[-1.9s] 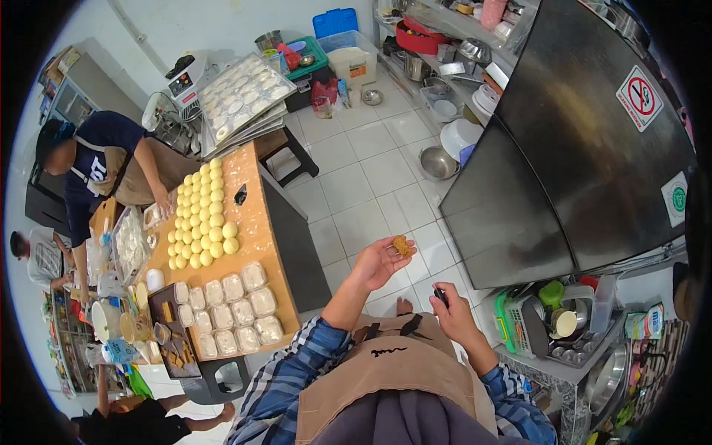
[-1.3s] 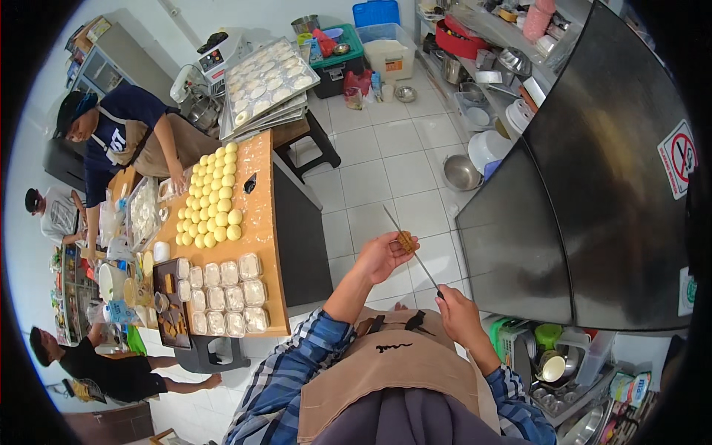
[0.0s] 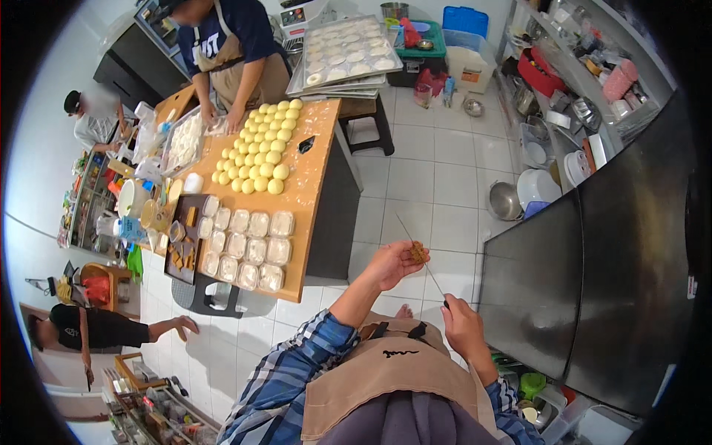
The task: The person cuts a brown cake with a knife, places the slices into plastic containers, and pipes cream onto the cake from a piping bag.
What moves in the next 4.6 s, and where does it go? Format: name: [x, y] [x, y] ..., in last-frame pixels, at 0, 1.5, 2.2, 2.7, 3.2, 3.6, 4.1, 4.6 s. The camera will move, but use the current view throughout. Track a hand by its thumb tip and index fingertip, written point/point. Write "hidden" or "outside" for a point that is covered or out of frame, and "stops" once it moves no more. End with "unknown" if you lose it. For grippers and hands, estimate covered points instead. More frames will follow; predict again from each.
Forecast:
long knife with black handle: [424, 261] [217, 329] [182, 261] [216, 245] [212, 228] [210, 222] stops
brown cake slice: [418, 253] [197, 325] [174, 262] [183, 246] [191, 251] [193, 251] [184, 248] [187, 235]
left hand: [408, 243]/[419, 246] [191, 327]/[196, 322] [168, 263]/[175, 259] [177, 243]/[184, 242] [188, 250]/[191, 247] [190, 252]/[195, 249] [180, 243]/[187, 244] [180, 238]/[187, 236]
right hand: [444, 310]/[447, 296] [214, 341]/[211, 332] [184, 279]/[187, 272] [202, 252]/[208, 245] [203, 255]/[207, 247] [193, 252]/[195, 244] [183, 251]/[185, 244] [188, 241]/[192, 237]

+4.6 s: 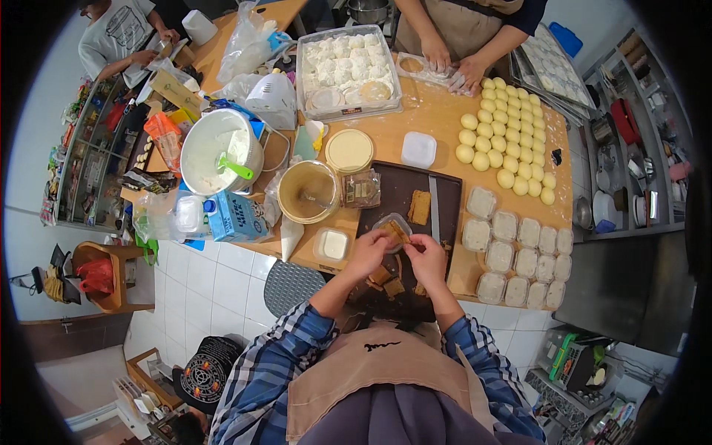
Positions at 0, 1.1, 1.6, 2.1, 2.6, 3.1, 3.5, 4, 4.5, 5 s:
right hand: [406, 246]/[410, 238] [404, 236]/[404, 227] [403, 244]/[407, 236] [402, 247]/[409, 234] [400, 246]/[407, 234] [399, 246]/[406, 231] [396, 243]/[400, 228] [395, 241]/[396, 227] stops

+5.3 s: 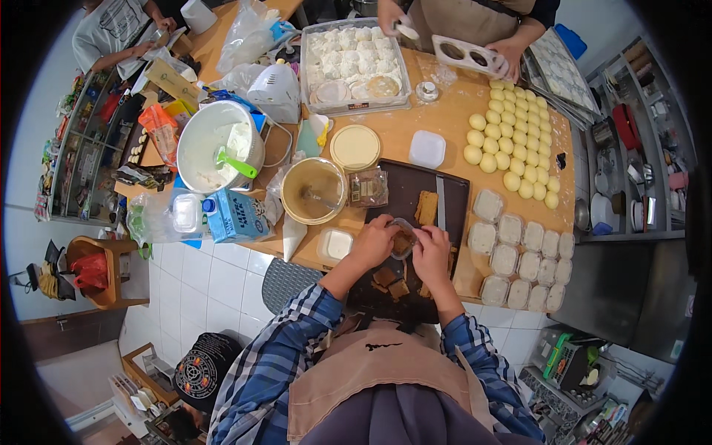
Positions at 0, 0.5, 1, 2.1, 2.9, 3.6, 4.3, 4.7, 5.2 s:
left hand: [390, 239]/[397, 228] [388, 242]/[396, 230] [390, 243]/[396, 230] [392, 246]/[397, 230] [388, 252]/[391, 236] [394, 255]/[398, 237] [394, 252]/[399, 237] [386, 249]/[390, 235] [382, 253]/[386, 239]
right hand: [416, 246]/[415, 229] [408, 249]/[411, 234] [416, 247]/[416, 234] [412, 249]/[409, 231] [411, 247]/[404, 233] [410, 250]/[409, 237] [455, 258]/[455, 254] [433, 265]/[434, 260] [440, 272]/[438, 266]

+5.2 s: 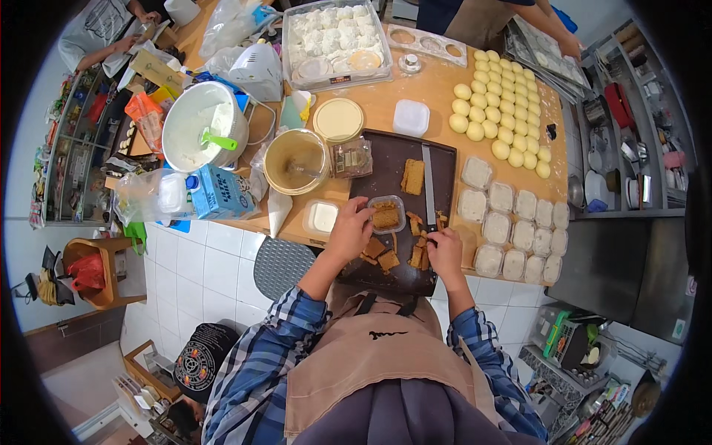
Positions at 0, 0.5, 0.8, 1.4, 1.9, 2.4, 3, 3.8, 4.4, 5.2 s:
thin brown cake strip: [422, 243] [418, 247] [415, 249] [412, 233] [408, 237] [407, 241] [407, 240] [402, 237] hidden hidden
left hand: [369, 224]/[372, 210] [369, 222]/[371, 209] [369, 220]/[370, 205] [403, 235]/[401, 224] [408, 241]/[408, 234] [402, 240]/[404, 236] [398, 237]/[400, 233] [398, 238]/[400, 234] [410, 262]/[414, 244] [388, 230]/[380, 219]
right hand: [431, 243]/[429, 237] [427, 245]/[423, 241] [421, 250]/[419, 247] [418, 234]/[420, 227] [411, 239]/[410, 234] [412, 239]/[410, 235] [417, 234]/[416, 231] [406, 240]/[406, 235] [398, 208]/[395, 202] [402, 221]/[399, 205]

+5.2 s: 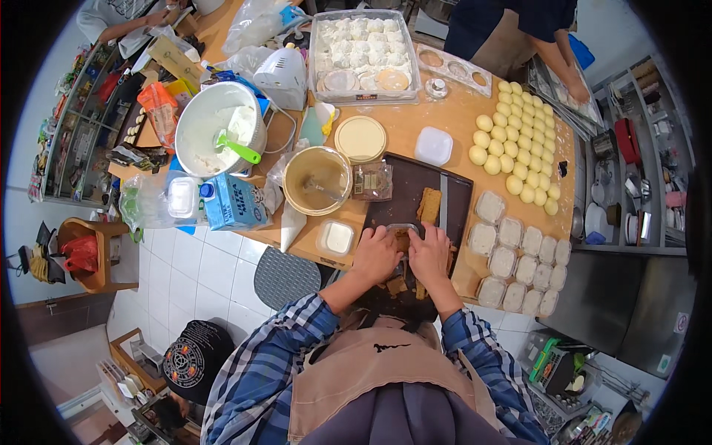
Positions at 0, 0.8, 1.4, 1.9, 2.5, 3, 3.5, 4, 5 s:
left hand: [399, 255]/[392, 243] [398, 258]/[389, 243] [398, 259]/[390, 243] [399, 254]/[398, 234] [388, 250]/[389, 241] [388, 251]/[385, 238] [396, 250]/[383, 231] [371, 245]/[373, 235] [370, 252]/[371, 244]
right hand: [414, 247]/[413, 232] [408, 249]/[411, 237] [409, 247]/[409, 232] [407, 248]/[406, 231] [417, 249]/[415, 233] [408, 248]/[408, 233] [404, 251]/[408, 246] [445, 244]/[444, 235] [423, 266]/[422, 262]

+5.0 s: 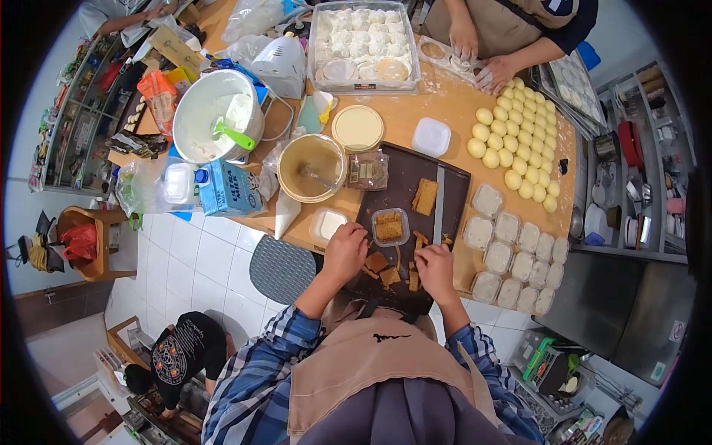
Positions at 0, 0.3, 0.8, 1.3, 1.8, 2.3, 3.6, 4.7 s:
small brown cake scrap: [414, 265] [385, 225] [383, 224] hidden hidden hidden hidden hidden
left hand: [365, 242]/[366, 234] [370, 246]/[372, 235] [372, 249]/[373, 236] [379, 251]/[377, 233] stops
right hand: [418, 258]/[417, 254] [388, 227]/[391, 220] [387, 222]/[388, 218] [392, 234]/[385, 224] [388, 234]/[383, 224] [392, 233]/[385, 223] [408, 230]/[401, 218] [388, 237]/[395, 225]

